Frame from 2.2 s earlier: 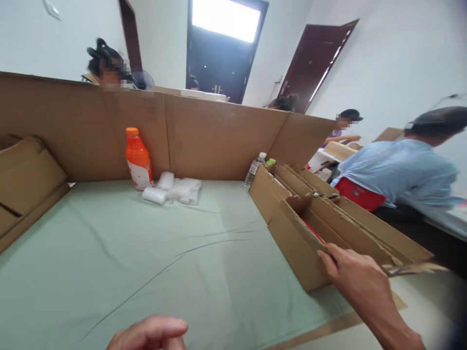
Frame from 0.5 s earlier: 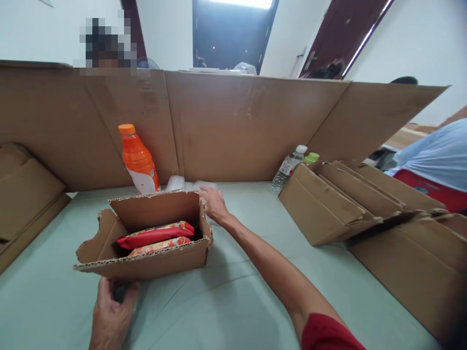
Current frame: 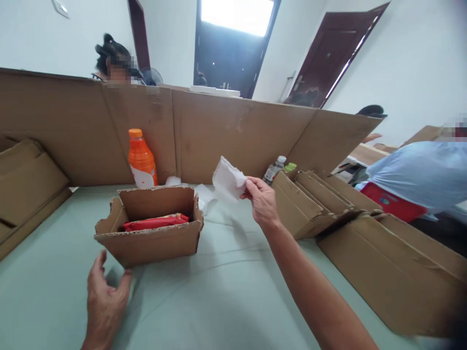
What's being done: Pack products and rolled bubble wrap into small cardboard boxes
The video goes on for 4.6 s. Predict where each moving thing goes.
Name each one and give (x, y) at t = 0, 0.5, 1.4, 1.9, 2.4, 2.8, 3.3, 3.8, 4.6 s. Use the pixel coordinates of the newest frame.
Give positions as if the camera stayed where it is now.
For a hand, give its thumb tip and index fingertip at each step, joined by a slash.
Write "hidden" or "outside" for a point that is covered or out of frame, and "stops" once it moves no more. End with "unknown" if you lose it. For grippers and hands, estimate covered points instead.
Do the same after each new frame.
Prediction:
bubble wrap strip: (229, 182) (232, 264) (209, 293) (208, 299) (201, 312) (199, 331) (201, 343) (210, 208) (37, 179)
left hand: (129, 269)/(101, 253) (211, 308)/(195, 261) (189, 348)/(193, 312) (189, 336)/(201, 332) (185, 346)/(196, 318) (185, 332)/(188, 307) (188, 345)/(182, 297) (111, 252)/(112, 221) (97, 265)/(86, 242)
right hand: (245, 179)/(241, 179) (262, 228)/(253, 228) (223, 304)/(220, 279) (220, 328)/(209, 325) (214, 343)/(202, 335) (213, 349)/(202, 337) outside/(203, 334) (204, 219)/(202, 218) (212, 207)/(209, 202)

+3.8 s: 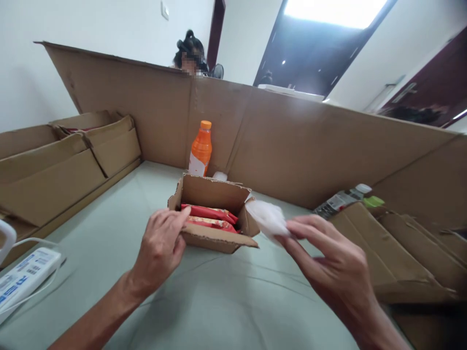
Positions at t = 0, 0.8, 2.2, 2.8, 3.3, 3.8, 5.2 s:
small cardboard box with red packets: (212, 220) (210, 215) (145, 173) (136, 154) (136, 162) stops
small cardboard box with white product: (372, 251) (372, 251) (372, 251) (372, 251) (372, 251) (388, 256) (214, 238)
bubble wrap strip: (268, 219) (128, 148) (128, 148) (128, 148) (128, 148) hidden hidden
left hand: (177, 226)/(190, 201) (161, 231)/(158, 209) (140, 206)/(133, 193) (138, 200)/(136, 192) (141, 207)/(135, 198) (178, 277)/(179, 256) (196, 262)/(186, 241)
right hand: (277, 231)/(271, 229) (273, 219)/(268, 213) (147, 208)/(162, 188) (139, 184)/(147, 173) (141, 279)/(146, 257) (367, 262)/(374, 242) (277, 276)/(257, 261)

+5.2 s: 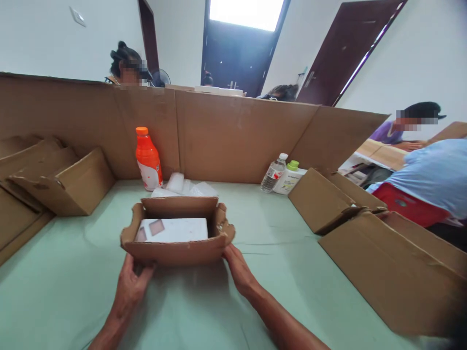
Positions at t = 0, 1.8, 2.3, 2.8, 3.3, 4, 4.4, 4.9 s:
small cardboard box with white product: (177, 233) hidden (166, 237) (170, 234) (176, 209) stops
bubble wrap strip: (203, 191) (260, 228) (257, 238) (256, 247) (260, 247) (260, 247) (257, 243) (220, 305)
right hand: (225, 243)/(213, 239) (262, 208)/(258, 214) (263, 224)/(266, 227) (245, 261)/(241, 253) (212, 233)/(209, 224) (273, 204)/(270, 195) (273, 290)/(262, 279) outside

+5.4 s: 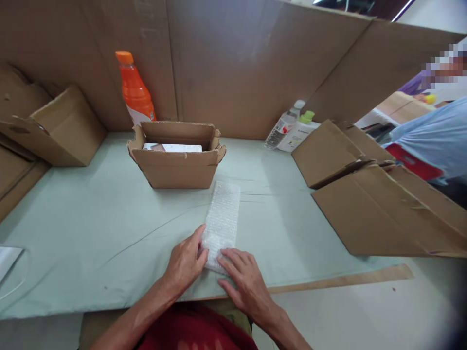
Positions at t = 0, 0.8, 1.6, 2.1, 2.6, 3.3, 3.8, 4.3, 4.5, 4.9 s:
small cardboard box with white product: (177, 157) (177, 157) (177, 157) (177, 157) (177, 157) (177, 157) (177, 157) (177, 157) (177, 157) (201, 170)
bubble wrap strip: (221, 227) (219, 235) (210, 242) (206, 250) (205, 258) (217, 135) (207, 146) (210, 150) (210, 150) (227, 164)
left hand: (203, 249)/(204, 226) (203, 266)/(212, 245) (197, 247)/(201, 230) (194, 249)/(180, 227) (196, 251)/(191, 227) (175, 204)/(176, 194) (175, 205)/(181, 196) (165, 203)/(169, 195) (146, 184)/(136, 170) (175, 201)/(162, 183)
right hand: (226, 275)/(219, 263) (227, 265)/(219, 257) (227, 264)/(221, 253) (218, 259)/(212, 249) (223, 259)/(221, 236) (228, 138)/(229, 131) (211, 148)/(210, 151) unknown

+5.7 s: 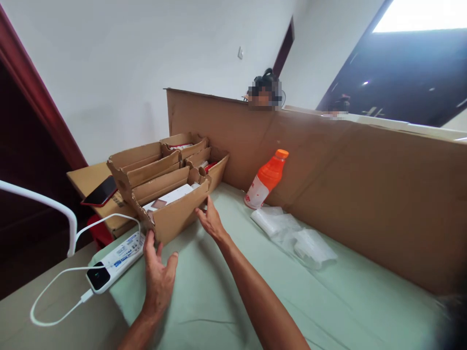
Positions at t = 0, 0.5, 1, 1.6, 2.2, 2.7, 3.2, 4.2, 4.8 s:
small cardboard box with white product: hidden hidden hidden hidden hidden hidden hidden (350, 334) (363, 328)
left hand: (173, 248)/(153, 229) (170, 247)/(149, 228) (215, 206)/(213, 190) (217, 207)/(213, 200) (213, 260)/(213, 246) (242, 295)/(238, 273) (255, 332)/(252, 295) (249, 308)/(246, 287) (260, 243)/(272, 231)
right hand: (198, 211)/(204, 195) (192, 225)/(193, 212) (224, 287)/(218, 273) (222, 288)/(218, 277) (355, 349)/(353, 331) outside outside outside outside

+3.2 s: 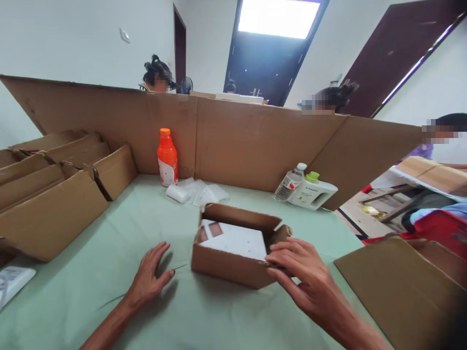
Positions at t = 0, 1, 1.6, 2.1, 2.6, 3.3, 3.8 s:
small cardboard box with white product: (239, 247) (187, 231) (225, 226) (226, 224) (217, 219) (209, 218) (219, 215)
bubble wrap strip: (177, 193) (177, 193) (177, 192) (167, 203) (157, 219) (148, 239) (149, 241)
left hand: (168, 268)/(168, 246) (157, 254)/(159, 242) (172, 206)/(181, 193) (151, 209)/(157, 203) (140, 243)/(150, 231) (171, 236)/(179, 214) (146, 239)/(159, 226)
right hand: (274, 267)/(268, 259) (224, 257)/(219, 252) (245, 249)/(247, 243) (252, 213)/(257, 210) (242, 246)/(240, 243) stops

